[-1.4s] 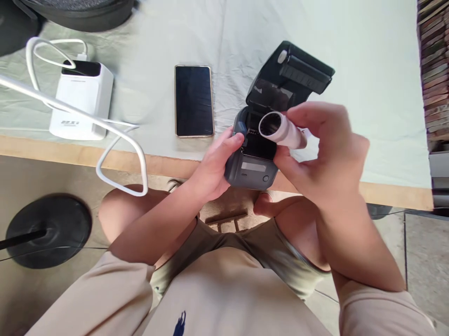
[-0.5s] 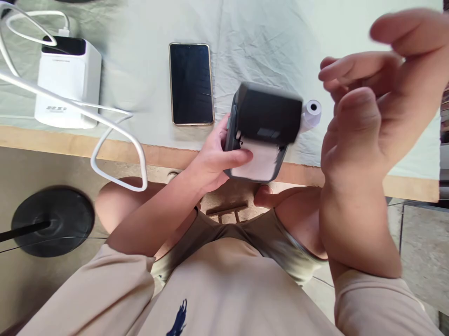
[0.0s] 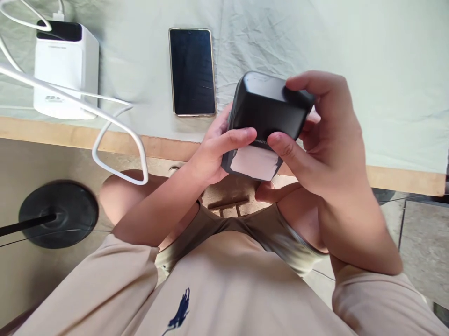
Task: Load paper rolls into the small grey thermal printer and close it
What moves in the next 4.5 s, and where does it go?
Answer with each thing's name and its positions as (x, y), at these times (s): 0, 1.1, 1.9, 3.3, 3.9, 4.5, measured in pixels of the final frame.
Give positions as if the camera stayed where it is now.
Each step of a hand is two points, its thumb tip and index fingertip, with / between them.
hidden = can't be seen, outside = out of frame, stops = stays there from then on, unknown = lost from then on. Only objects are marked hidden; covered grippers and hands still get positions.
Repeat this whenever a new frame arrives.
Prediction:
thin paper roll with wide core: (254, 162) (273, 133) (429, 77) hidden (362, 87) hidden
paper roll with narrow core: (315, 93) (315, 93) (315, 93) (302, 113) (269, 126) (265, 132)
left hand: (254, 124)/(257, 108) (241, 110)/(272, 111) (252, 101)/(261, 115) (263, 107)/(265, 109) (261, 109)/(260, 111) (267, 148)/(249, 92)
right hand: (263, 140)/(269, 92) (305, 113)/(326, 56) (436, 91)/(416, 49) (284, 135)/(297, 100) (274, 143)/(270, 149) (343, 83)/(370, 7)

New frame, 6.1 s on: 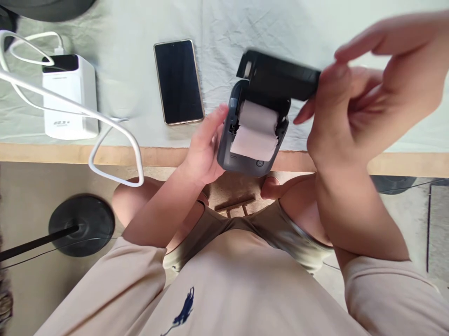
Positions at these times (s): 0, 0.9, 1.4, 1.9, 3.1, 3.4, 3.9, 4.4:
small grey thermal printer: (254, 126) (245, 122) (243, 123) (246, 124) (245, 127) (247, 129) (252, 125) (251, 127)
thin paper roll with wide core: hidden hidden hidden (409, 53) (266, 105) (267, 117) (252, 129) hidden
paper roll with narrow core: (256, 129) (362, 72) (298, 105) stops
left hand: (228, 92)/(257, 108) (209, 95)/(241, 99) (206, 95)/(236, 99) (216, 102)/(239, 105) (238, 103)/(244, 104) (242, 108)/(246, 106) (252, 133)/(242, 112) unknown
right hand: (253, 131)/(255, 91) (326, 87)/(331, 65) (319, 92)/(347, 55) (355, 74)/(415, 16) (273, 133)/(258, 96) (266, 126)/(257, 121) (293, 113)/(297, 131) (249, 139)/(264, 80)

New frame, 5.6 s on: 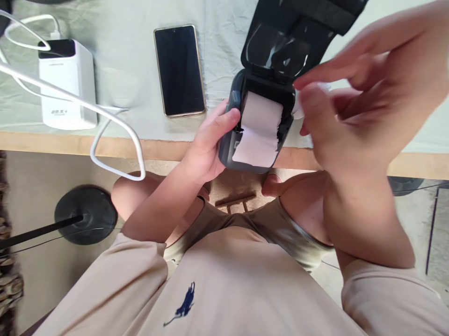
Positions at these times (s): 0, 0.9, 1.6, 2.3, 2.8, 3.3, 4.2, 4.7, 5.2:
small grey thermal printer: (258, 121) (252, 119) (251, 120) (254, 126) (247, 120) (250, 115) (255, 121) (254, 127) (258, 122)
thin paper roll with wide core: (260, 126) (389, 61) (364, 77) stops
paper roll with narrow core: (300, 103) (300, 103) (299, 88) (279, 110) (250, 125) (250, 147) (253, 151) (265, 132) (277, 121)
left hand: (239, 103)/(253, 107) (235, 95)/(244, 112) (216, 99)/(241, 99) (252, 104)/(253, 100) (253, 128)/(240, 107) (252, 131)/(239, 102) (224, 96)/(242, 103) (258, 118)/(257, 99) (253, 109)/(252, 96)
right hand: (301, 80)/(298, 86) (336, 93)/(356, 66) (283, 101)/(285, 70) (276, 114)/(270, 108) (290, 118)/(286, 95) (280, 104)/(273, 61) (266, 144)/(285, 66) (275, 120)/(272, 109) unknown

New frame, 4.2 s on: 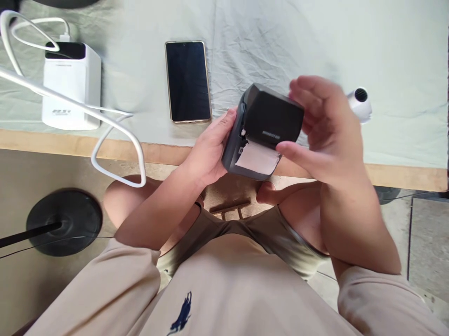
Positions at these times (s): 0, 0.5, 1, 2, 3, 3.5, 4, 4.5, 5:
thin paper roll with wide core: (358, 104) (358, 104) (358, 104) (346, 102) (301, 116) (260, 129) (265, 140) (258, 158) (254, 163)
paper roll with narrow core: (257, 159) (270, 142) (281, 134) (307, 114) stops
left hand: (232, 107)/(248, 114) (265, 129)/(262, 112) (261, 121)/(258, 109) (257, 114)/(257, 107) (261, 122)/(253, 100) (258, 121)/(253, 112) (259, 148)/(250, 109) (255, 148)/(248, 106) (252, 131)/(258, 112)
right hand: (272, 153)/(290, 86) (279, 131)/(276, 121) unknown

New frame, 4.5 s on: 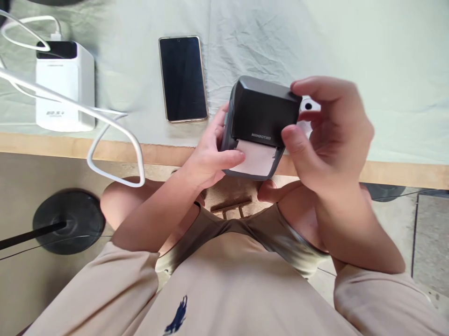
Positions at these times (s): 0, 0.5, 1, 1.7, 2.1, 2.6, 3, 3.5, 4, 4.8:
small grey thermal printer: (258, 128) (258, 129) (259, 130) (258, 133) (259, 135) (260, 137) (257, 134) (258, 131) (257, 130) (253, 135)
thin paper roll with wide core: (255, 159) (251, 164) (255, 163) (248, 166) (261, 139) (266, 144) (311, 119) (363, 89) (350, 92) (350, 92)
paper roll with narrow core: (307, 109) (307, 109) (307, 109) (307, 109) (307, 109) (307, 109) (307, 109) (307, 109) (305, 112) (277, 118)
left hand: (252, 148)/(245, 104) (248, 130)/(255, 110) (260, 120)/(257, 113) (227, 102)/(249, 119) (249, 112)/(258, 119) (259, 120)/(266, 117) (247, 110)/(254, 119) (247, 110)/(253, 123) (253, 110)/(253, 125) (256, 118)/(258, 121)
right hand: (288, 132)/(283, 95) (261, 147)/(269, 108) (263, 146)/(270, 107) (268, 163)/(278, 99) (338, 107)/(348, 99) (273, 147)/(265, 121) unknown

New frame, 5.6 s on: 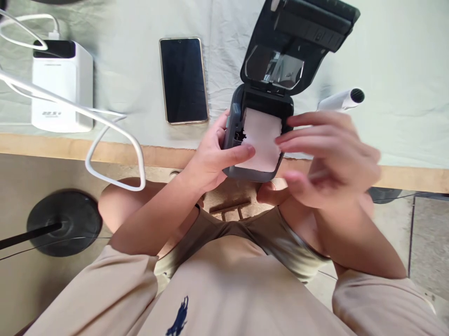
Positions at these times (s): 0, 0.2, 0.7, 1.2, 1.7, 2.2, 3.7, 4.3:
paper roll with narrow core: (260, 138) (262, 140) (259, 163) (259, 160) (257, 163) (257, 165) (403, 101) (301, 111)
left hand: (261, 146)/(250, 120) (263, 153)/(247, 120) (256, 159)/(247, 109) (244, 108)/(255, 125) (226, 111)/(251, 118) (238, 112)/(244, 124) (239, 118)/(251, 113) (238, 119)/(249, 118)
right hand: (274, 170)/(271, 155) (311, 131)/(326, 95) (301, 127)/(287, 83) (273, 138)/(273, 94) (273, 147)/(288, 94) (275, 159)/(275, 104) (367, 106)/(351, 90) (296, 129)/(308, 104)

